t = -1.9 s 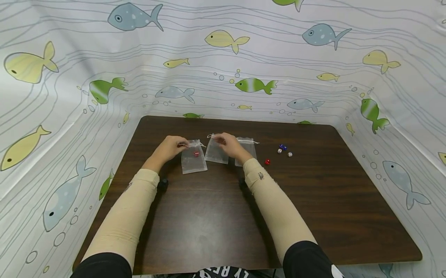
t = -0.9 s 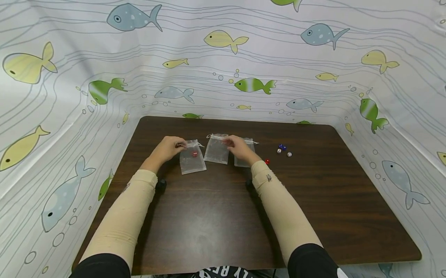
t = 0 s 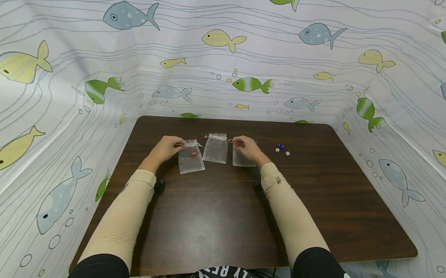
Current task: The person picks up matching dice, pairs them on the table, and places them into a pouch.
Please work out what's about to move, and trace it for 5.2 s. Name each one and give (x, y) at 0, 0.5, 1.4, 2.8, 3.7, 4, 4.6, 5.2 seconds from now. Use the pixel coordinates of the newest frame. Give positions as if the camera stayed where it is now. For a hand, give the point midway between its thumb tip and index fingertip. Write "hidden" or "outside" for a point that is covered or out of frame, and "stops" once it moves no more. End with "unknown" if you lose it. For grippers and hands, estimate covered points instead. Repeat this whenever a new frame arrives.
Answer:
red die: hidden hidden hidden (266, 158) (263, 155) (259, 152) (251, 150) (248, 149)
right hand: (232, 144) (239, 146) (248, 149) (257, 158) (255, 156) (252, 155) (246, 153) (243, 151)

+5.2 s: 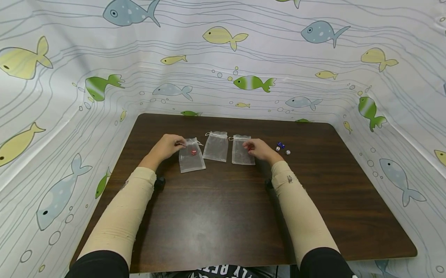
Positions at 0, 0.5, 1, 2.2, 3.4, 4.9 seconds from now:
red die: (248, 148) (244, 145) (240, 144) (224, 140) (204, 138) (192, 140)
right hand: (243, 150) (238, 148) (233, 147) (217, 143) (197, 139) (185, 138)

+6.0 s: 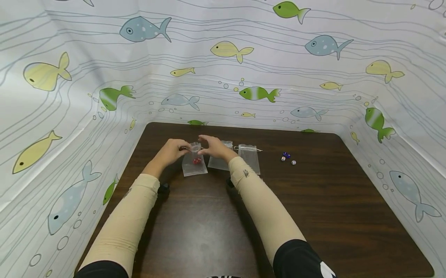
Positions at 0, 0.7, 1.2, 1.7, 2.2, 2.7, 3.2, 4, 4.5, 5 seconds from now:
red die: (196, 162) (195, 164) (193, 164) (194, 167) (192, 170) (190, 173) stops
left hand: (186, 152) (187, 149) (184, 145) (183, 141) (177, 140) (174, 143) (172, 145) (170, 145) (169, 145) (169, 141)
right hand: (193, 145) (193, 146) (192, 144) (192, 142) (193, 143) (193, 146) (196, 146) (198, 146) (197, 146) (205, 144)

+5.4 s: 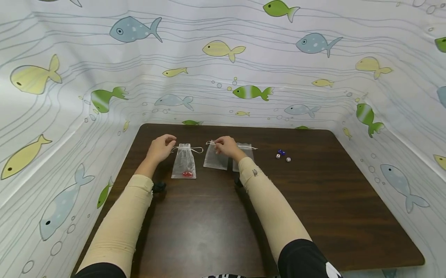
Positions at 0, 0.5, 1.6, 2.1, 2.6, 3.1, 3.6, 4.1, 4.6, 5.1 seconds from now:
sheer white drawstring pouch: (217, 155) (218, 155) (218, 155) (218, 155) (220, 156) (220, 154) (218, 143) (216, 148) (215, 153) (214, 153)
left hand: (171, 140) (193, 146) (205, 159) (204, 157) (206, 158) (201, 154) (204, 143) (204, 147) (202, 158) (203, 160)
right hand: (211, 144) (224, 148) (224, 158) (224, 158) (224, 158) (224, 152) (223, 146) (220, 150) (221, 158) (219, 159)

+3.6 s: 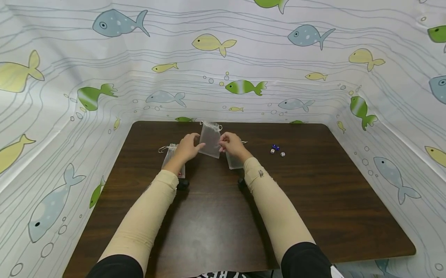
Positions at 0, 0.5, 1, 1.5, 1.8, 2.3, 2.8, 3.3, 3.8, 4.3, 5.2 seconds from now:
sheer white drawstring pouch: (210, 140) (209, 145) (208, 150) (207, 150) (207, 150) (208, 149) (207, 152) stops
left hand: (196, 140) (197, 144) (195, 155) (196, 157) (195, 158) (195, 149) (200, 148) (198, 151) stops
right hand: (216, 143) (213, 147) (215, 155) (212, 156) (213, 155) (213, 155) (213, 156) (212, 156) (212, 156) (221, 146) (264, 144)

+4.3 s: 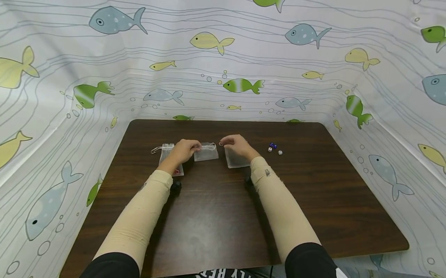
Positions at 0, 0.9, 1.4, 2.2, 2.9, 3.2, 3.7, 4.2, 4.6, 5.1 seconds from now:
white die: (270, 149) hidden hidden (253, 152) stops
white die: (280, 152) (280, 152) (280, 152) (280, 152) hidden hidden hidden hidden hidden (259, 153)
right hand: (219, 145) (262, 142) (263, 146) (245, 151) (257, 143) (265, 144) (269, 147) (272, 151) (271, 152) (253, 151)

